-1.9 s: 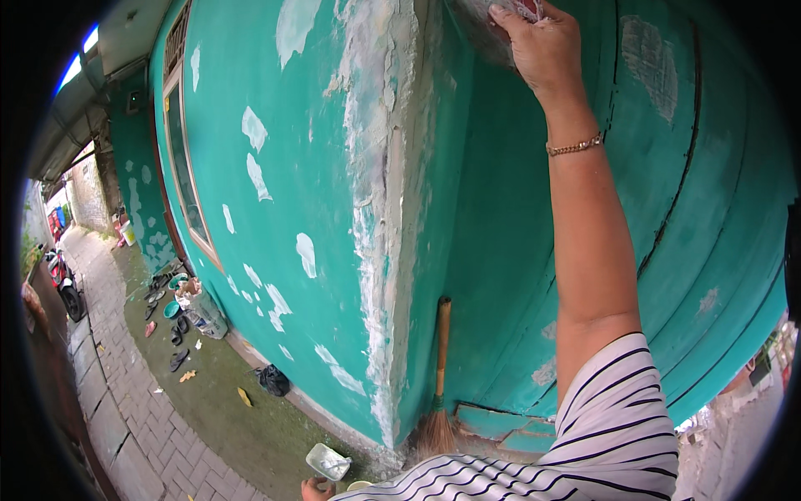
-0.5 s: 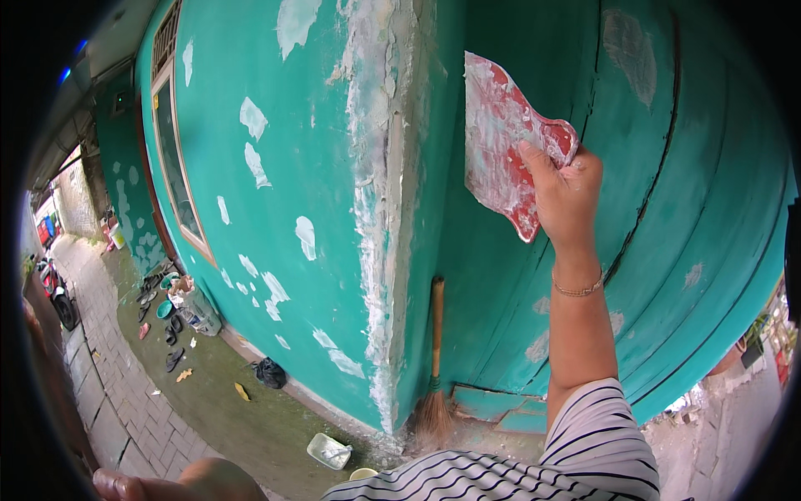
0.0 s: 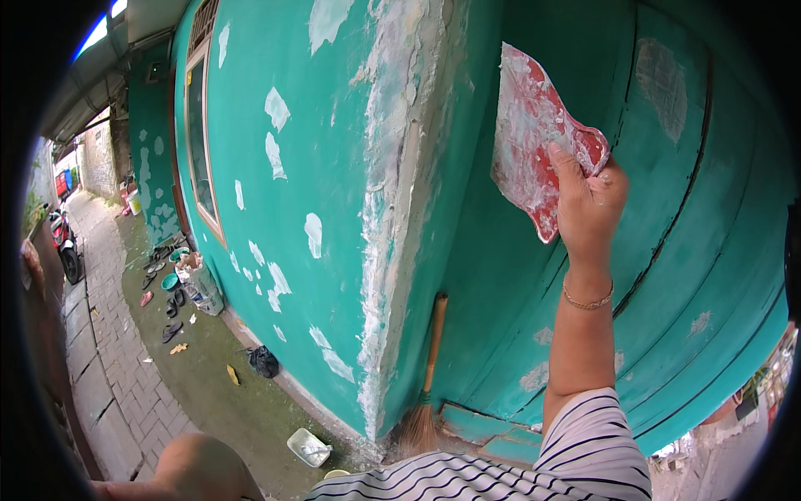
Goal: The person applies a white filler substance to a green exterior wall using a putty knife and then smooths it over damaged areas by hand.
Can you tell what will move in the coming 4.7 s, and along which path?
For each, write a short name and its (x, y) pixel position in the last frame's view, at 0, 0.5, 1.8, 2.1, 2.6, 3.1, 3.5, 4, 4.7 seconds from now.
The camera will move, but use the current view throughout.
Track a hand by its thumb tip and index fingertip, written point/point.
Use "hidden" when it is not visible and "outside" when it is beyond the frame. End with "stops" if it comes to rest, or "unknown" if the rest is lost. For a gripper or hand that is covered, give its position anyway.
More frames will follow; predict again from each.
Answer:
red plastic putty scraper: (536, 138) (507, 15) (401, 204) (364, 193) outside (430, 132) (460, 203) (466, 121) (378, 263)
right hand: (555, 145)/(555, 132) (516, 48)/(509, 25) (450, 238)/(430, 217) (393, 193)/(405, 199) outside (428, 192)/(426, 155) (475, 249)/(472, 213) (425, 184)/(403, 146) (405, 255)/(404, 250)

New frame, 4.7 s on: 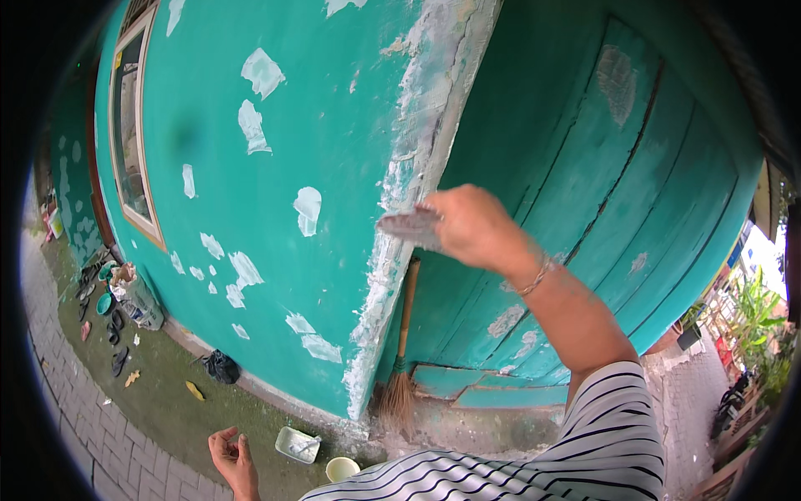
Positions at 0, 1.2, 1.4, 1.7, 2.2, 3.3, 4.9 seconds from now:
red plastic putty scraper: (416, 228) (451, 201) (481, 168) (441, 212) (498, 83) (503, 87) (514, 72)
left hand: (244, 438)/(236, 434) (256, 443)/(249, 440) (270, 443)/(261, 440) (287, 435)/(279, 432) (292, 437)/(284, 433) (291, 433)/(283, 431) (271, 424)/(259, 418)
right hand: (447, 218)/(440, 214) (481, 184)/(476, 173) (511, 168)/(511, 154) (467, 197)/(463, 183) (535, 81)/(537, 67) (536, 60)/(531, 44) (543, 50)/(540, 33)

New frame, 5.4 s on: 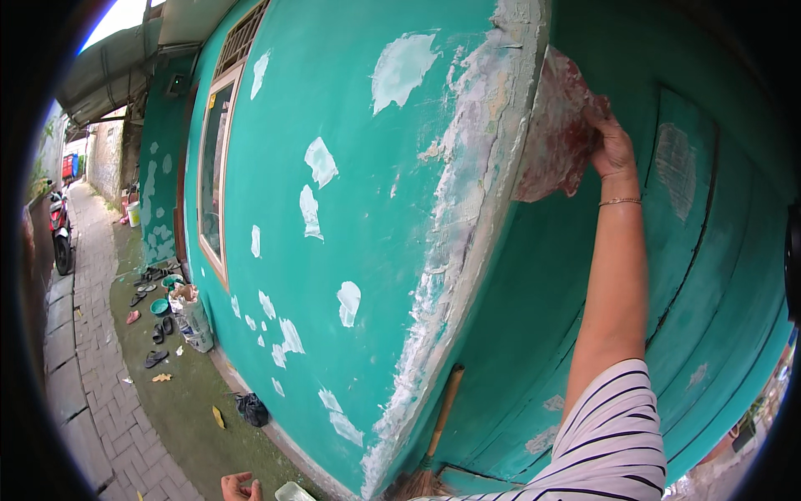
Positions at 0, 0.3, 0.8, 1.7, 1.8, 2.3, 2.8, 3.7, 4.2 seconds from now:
red plastic putty scraper: (557, 129) (616, 111) (552, 126) (541, 157) (548, 179) (572, 82) (513, 297) (566, 176) (533, 183)
left hand: (257, 483)/(249, 475) (257, 480)/(248, 471) (268, 466)/(259, 457) (243, 478)/(235, 469) (241, 476)/(233, 468) (258, 468)/(251, 459) (243, 459)/(236, 450) (250, 466)/(243, 458) (266, 477)/(257, 469)
right hand: (591, 110)/(589, 93) (663, 92)/(662, 77) (557, 130)/(553, 109) (548, 168)/(547, 133) (568, 206)/(566, 171) (517, 122)/(511, 92) (458, 352)/(459, 313) (604, 144)/(606, 129) (565, 162)/(559, 145)

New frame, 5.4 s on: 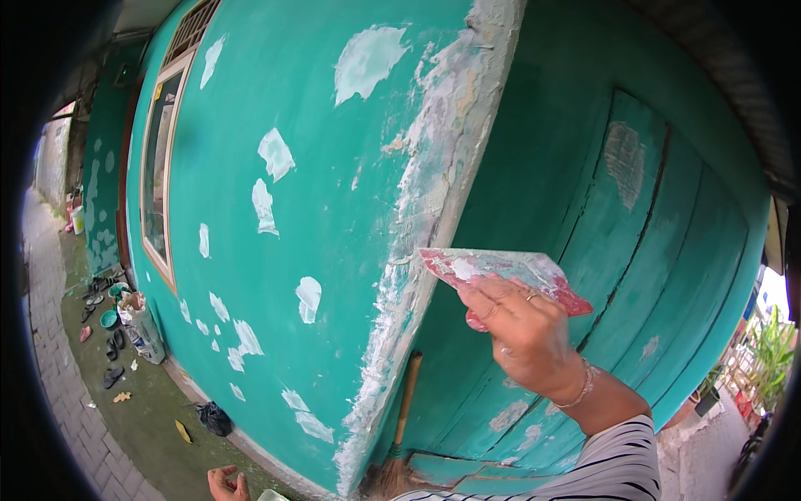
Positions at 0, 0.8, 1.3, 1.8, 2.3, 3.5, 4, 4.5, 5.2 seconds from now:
red plastic putty scraper: (501, 273) (486, 163) (544, 207) (499, 231) (555, 164) (556, 78) (506, 89) (604, 89) (561, 99)
left hand: (241, 480)/(233, 475) (246, 483)/(236, 476) (250, 487)/(239, 480) (263, 482)/(255, 476) (251, 485)/(242, 480) (253, 483)/(242, 478) (251, 489)/(240, 484) (240, 487)/(230, 482) (242, 474)/(233, 469)
right hand: (489, 317)/(472, 291) (521, 140)/(519, 126) (579, 190)/(579, 179) (509, 189)/(510, 176) (563, 120)/(557, 108) (595, 50)/(589, 41) (531, 70)/(529, 62) (647, 84)/(649, 74) (518, 114)/(497, 98)

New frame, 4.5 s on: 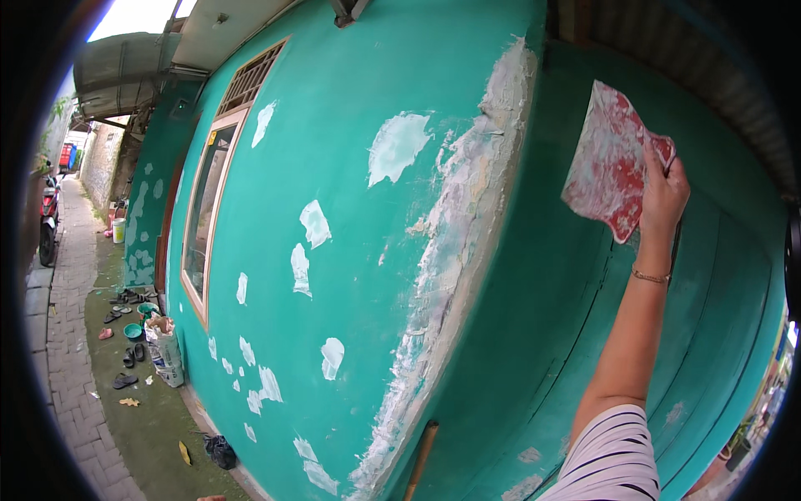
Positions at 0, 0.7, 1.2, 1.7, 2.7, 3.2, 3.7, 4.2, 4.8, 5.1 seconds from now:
red plastic putty scraper: (611, 160) (561, 179) (597, 77) (569, 81) (515, 41) (534, 56) (548, 137) (577, 142) (540, 83) (593, 64)
left hand: outside/(223, 499) (238, 496)/(230, 490) (237, 493)/(230, 487) (235, 478)/(229, 472) (218, 472)/(212, 466) (212, 478)/(207, 473) (212, 483)/(207, 476) (204, 481)/(198, 473) (231, 489)/(223, 482) (241, 490)/(233, 484)
right hand: (649, 145)/(651, 135) (524, 198)/(506, 184) (545, 66)/(523, 55) (590, 84)/(565, 76) (546, 41)/(517, 36) (558, 59)/(528, 51) (523, 151)/(522, 153) (598, 120)/(595, 100) (571, 82)/(551, 69) (540, 76)/(526, 75)

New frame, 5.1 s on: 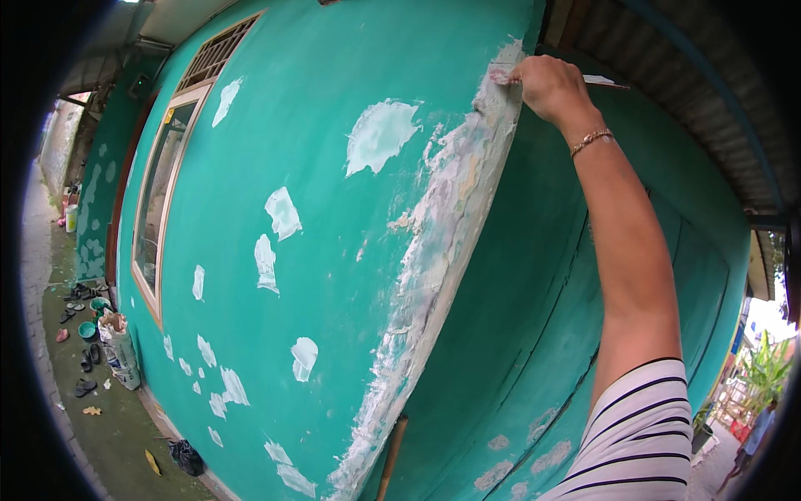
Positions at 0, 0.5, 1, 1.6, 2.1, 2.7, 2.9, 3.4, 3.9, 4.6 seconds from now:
red plastic putty scraper: (588, 79) (554, 196) (546, 177) (510, 203) (549, 122) (523, 195) (547, 180) (527, 151) (546, 99) (545, 71)
left hand: outside outside/(192, 500) outside/(189, 499) outside outside outside outside outside outside outside
right hand: (534, 81)/(518, 77) (518, 187)/(509, 187) (577, 156)/(576, 141) (537, 189)/(539, 174) (561, 119)/(564, 105) (540, 212)/(528, 189) (566, 193)/(562, 168) (540, 161)/(526, 138) (562, 108)/(555, 86) (552, 91)/(546, 68)

